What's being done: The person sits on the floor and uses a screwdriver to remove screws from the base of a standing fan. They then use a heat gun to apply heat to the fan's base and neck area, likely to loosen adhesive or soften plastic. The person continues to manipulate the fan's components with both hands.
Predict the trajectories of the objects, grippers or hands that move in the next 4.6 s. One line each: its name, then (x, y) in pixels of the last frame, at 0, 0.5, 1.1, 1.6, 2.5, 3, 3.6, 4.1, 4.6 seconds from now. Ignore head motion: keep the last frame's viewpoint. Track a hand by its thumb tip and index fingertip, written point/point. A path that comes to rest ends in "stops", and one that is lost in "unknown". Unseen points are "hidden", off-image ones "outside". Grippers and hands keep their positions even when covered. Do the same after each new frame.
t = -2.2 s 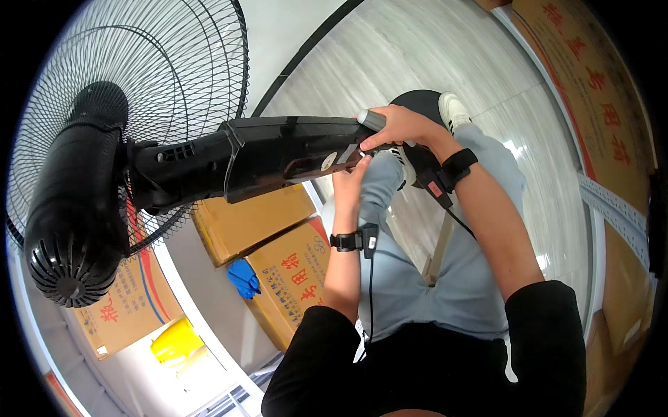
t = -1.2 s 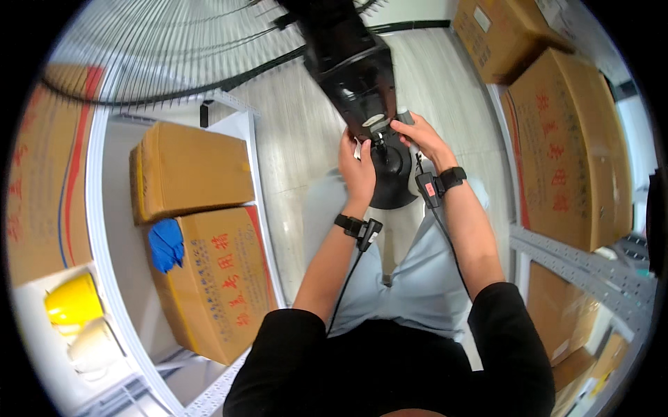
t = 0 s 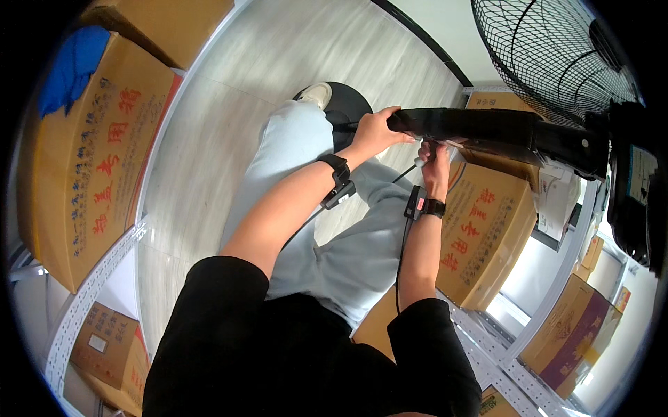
gray and white screwdriver: (420, 161) (426, 165) (463, 163) (461, 159) (429, 137) (466, 173) (438, 188) (424, 169) (367, 162)
left hand: (413, 141)/(398, 110) (415, 139)/(408, 107) (474, 142)/(472, 103) (459, 132)/(459, 95) (399, 120)/(401, 92) (400, 117)/(403, 92) (403, 112)/(409, 90) (382, 106)/(393, 80) (358, 108)/(367, 121)
right hand: (444, 144)/(433, 137) (453, 152)/(442, 139) (491, 143)/(483, 140) (480, 134)/(472, 138) (419, 130)/(421, 116) (475, 162)/(467, 151) (465, 195)/(450, 180) (443, 192)/(442, 173) (389, 193)/(397, 175)

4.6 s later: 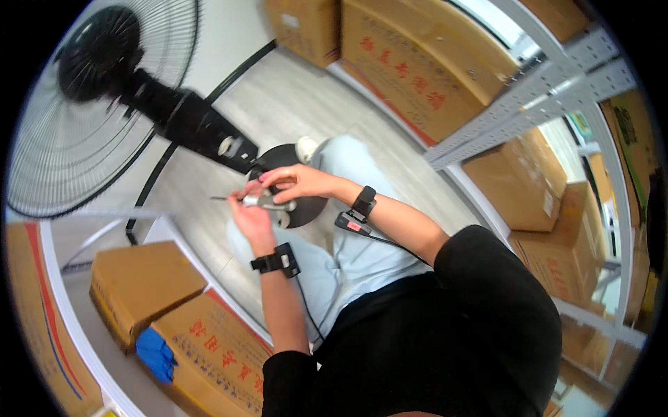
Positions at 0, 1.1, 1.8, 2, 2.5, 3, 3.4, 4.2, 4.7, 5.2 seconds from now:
right hand: (280, 194)/(268, 183) (467, 73)/(472, 72) (465, 72)/(467, 71) (477, 71)/(478, 73) (494, 68)/(492, 74) (485, 64)/(485, 70) (470, 66)/(475, 71) (468, 65)/(471, 69) (469, 71)/(480, 77) (467, 75)/(469, 72)

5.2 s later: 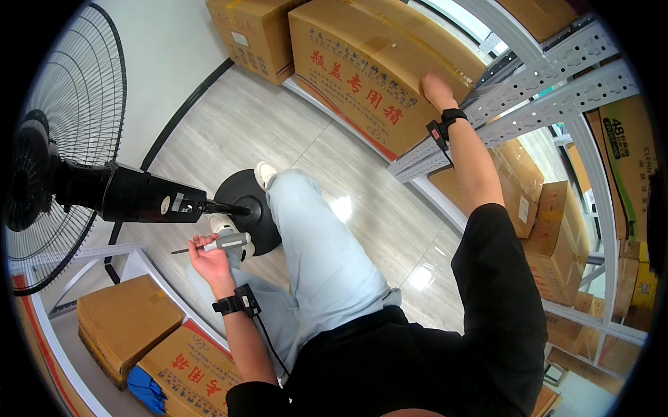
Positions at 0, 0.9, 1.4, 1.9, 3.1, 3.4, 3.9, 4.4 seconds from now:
gray and white screwdriver: (220, 243) (222, 241) (222, 241) (217, 244) (222, 231) (220, 224) (208, 229) (205, 226)
small metal screws: hidden hidden (455, 78) hidden hidden hidden (210, 220) (207, 228)
left hand: (188, 241)/(196, 239) (188, 241)/(195, 238) (188, 241)/(196, 238) (186, 243)/(194, 241) (196, 236)/(202, 227) (195, 238)/(198, 225) (192, 240)/(198, 217) (189, 238)/(194, 215)
right hand: (427, 82)/(430, 77) (427, 81)/(432, 76) (452, 69)/(448, 67) (438, 73)/(441, 82) (391, 77)/(396, 82) (270, 155)/(273, 160) (209, 207)/(210, 216) (203, 203)/(206, 221)

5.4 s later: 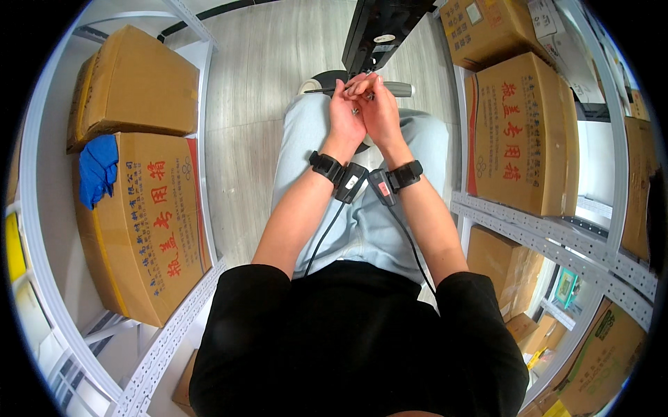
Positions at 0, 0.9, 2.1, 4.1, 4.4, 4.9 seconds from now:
gray and white screwdriver: (382, 90) (382, 89) (405, 108) (396, 126) (389, 131) (379, 126)
small metal screws: (356, 109) (355, 109) (346, 113) (341, 98) hidden hidden
left hand: (336, 81)/(365, 75) (349, 83)/(364, 72) (353, 93)/(359, 94) (348, 72)/(351, 81) (359, 73)/(360, 81) (358, 76)/(361, 77)
right hand: (383, 76)/(361, 92) (371, 81)/(345, 84) (420, 119)/(408, 120) (404, 137)/(409, 133) (393, 143)/(399, 141) (378, 140)/(385, 139)

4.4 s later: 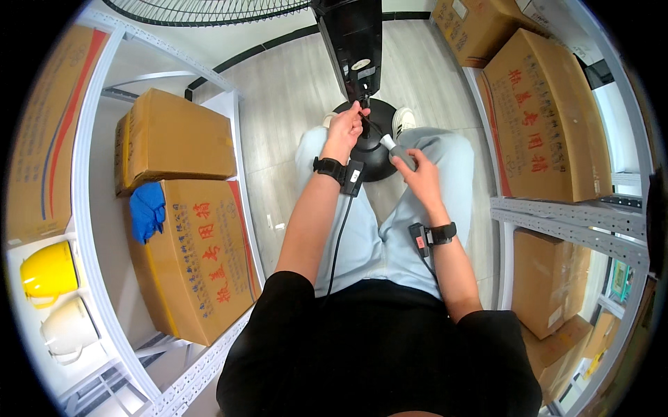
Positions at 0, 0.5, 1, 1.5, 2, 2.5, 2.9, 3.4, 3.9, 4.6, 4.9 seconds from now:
gray and white screwdriver: (392, 148) (384, 146) (380, 141) stops
right hand: (396, 159)/(406, 155) (383, 158)/(393, 157) (382, 151)/(387, 147) (382, 147)/(385, 144) (385, 147)/(385, 145) (383, 148)/(384, 148) (384, 148)/(384, 149) (383, 151)/(386, 149) (389, 149)/(387, 149) stops

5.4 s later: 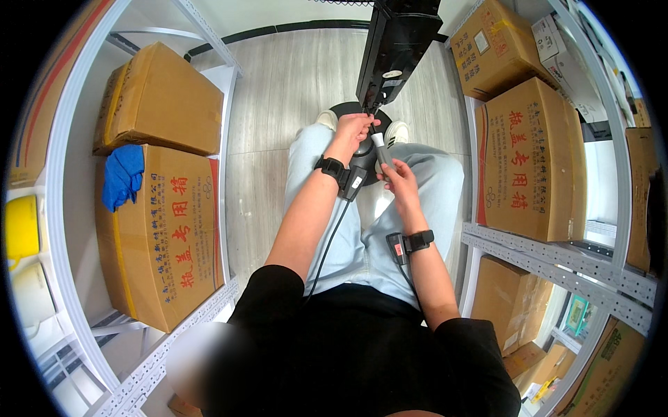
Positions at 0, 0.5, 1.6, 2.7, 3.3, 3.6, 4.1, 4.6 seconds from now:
left hand: (372, 117)/(371, 117) (372, 117)/(372, 116) (370, 120)/(370, 115) (371, 119)/(371, 116) (369, 120)/(370, 115) (367, 121)/(370, 117) (352, 118)/(355, 116) (354, 113)/(358, 112)

